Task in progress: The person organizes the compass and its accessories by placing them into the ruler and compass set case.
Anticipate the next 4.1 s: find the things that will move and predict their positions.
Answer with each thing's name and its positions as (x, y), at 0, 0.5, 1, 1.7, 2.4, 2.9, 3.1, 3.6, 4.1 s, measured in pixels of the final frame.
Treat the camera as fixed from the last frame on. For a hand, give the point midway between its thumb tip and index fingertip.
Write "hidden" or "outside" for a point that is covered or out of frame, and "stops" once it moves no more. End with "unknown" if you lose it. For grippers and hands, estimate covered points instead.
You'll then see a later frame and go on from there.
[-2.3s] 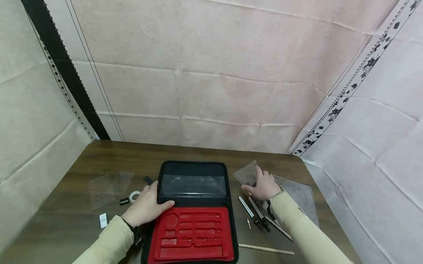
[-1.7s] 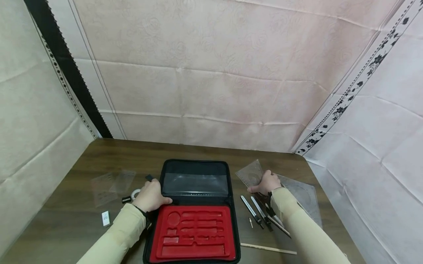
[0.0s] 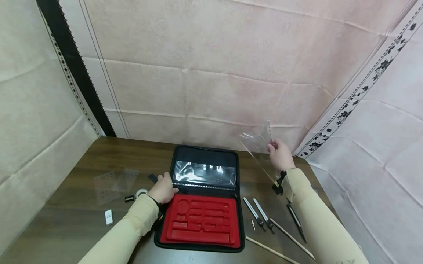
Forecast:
long clear set square in plastic sleeve: (260, 145) (222, 134) (222, 129) (205, 145) (192, 161) (191, 173) (191, 172) (190, 173) (194, 175)
right hand: (267, 145) (230, 135) (228, 130) (213, 141) (203, 157) (204, 170) (202, 168) (197, 169) (207, 166)

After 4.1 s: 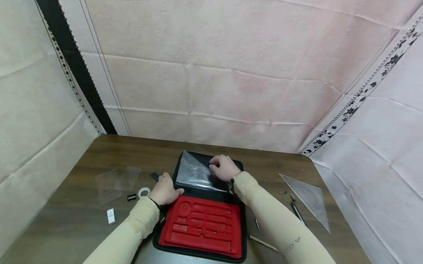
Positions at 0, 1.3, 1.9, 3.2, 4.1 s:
clear 45-degree set square in plastic sleeve: (311, 197) (305, 189) (305, 185) (247, 145) (227, 139)
right hand: (210, 165) (307, 188) (309, 189) (256, 138) (236, 132)

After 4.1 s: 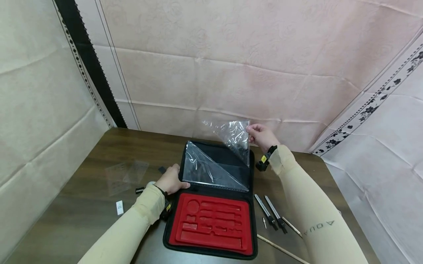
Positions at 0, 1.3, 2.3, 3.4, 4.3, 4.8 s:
clear 45-degree set square in plastic sleeve: (235, 136) (224, 156) (218, 158) (216, 161) (218, 164) (218, 164)
right hand: (245, 129) (229, 142) (222, 141) (218, 143) (222, 149) (226, 150)

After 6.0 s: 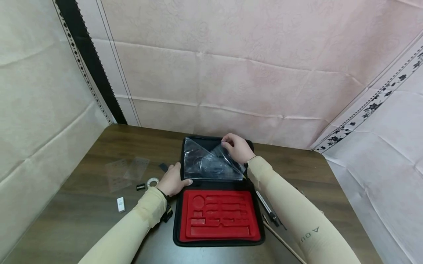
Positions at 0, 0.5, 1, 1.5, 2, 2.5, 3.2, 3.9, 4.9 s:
left hand: (184, 171) (184, 171) (184, 171) (186, 172) (185, 171) (186, 175) (183, 176) (137, 164) (135, 170)
right hand: (221, 143) (220, 144) (218, 146) (216, 148) (229, 146) (259, 163) (260, 178) stops

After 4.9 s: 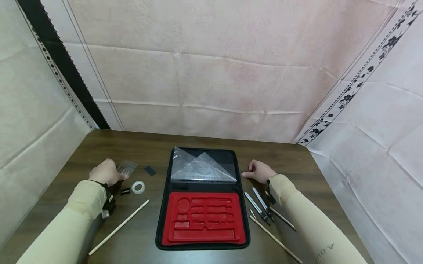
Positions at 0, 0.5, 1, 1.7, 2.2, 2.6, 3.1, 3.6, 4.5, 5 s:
small clear plastic template: (126, 169) (151, 170) (178, 171) (186, 163) (184, 154) (193, 144) (196, 147) (194, 144) (200, 150) (198, 154)
left hand: (118, 175) (125, 167) (172, 169) (179, 166) (175, 152) (184, 137) (188, 143) (184, 137) (191, 146) (193, 147)
right hand: (245, 173) (246, 169) (218, 167) (232, 166) stops

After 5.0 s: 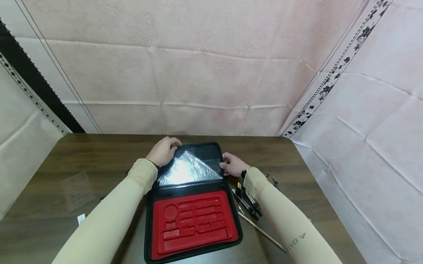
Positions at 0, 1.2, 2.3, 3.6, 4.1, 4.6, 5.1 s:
small clear plastic template: (182, 154) (179, 163) hidden hidden hidden hidden hidden
clear rectangular stencil sheet: (78, 191) (78, 191) (74, 186) hidden (83, 182) (86, 180) (87, 179)
left hand: (177, 147) (170, 156) (74, 186) unknown

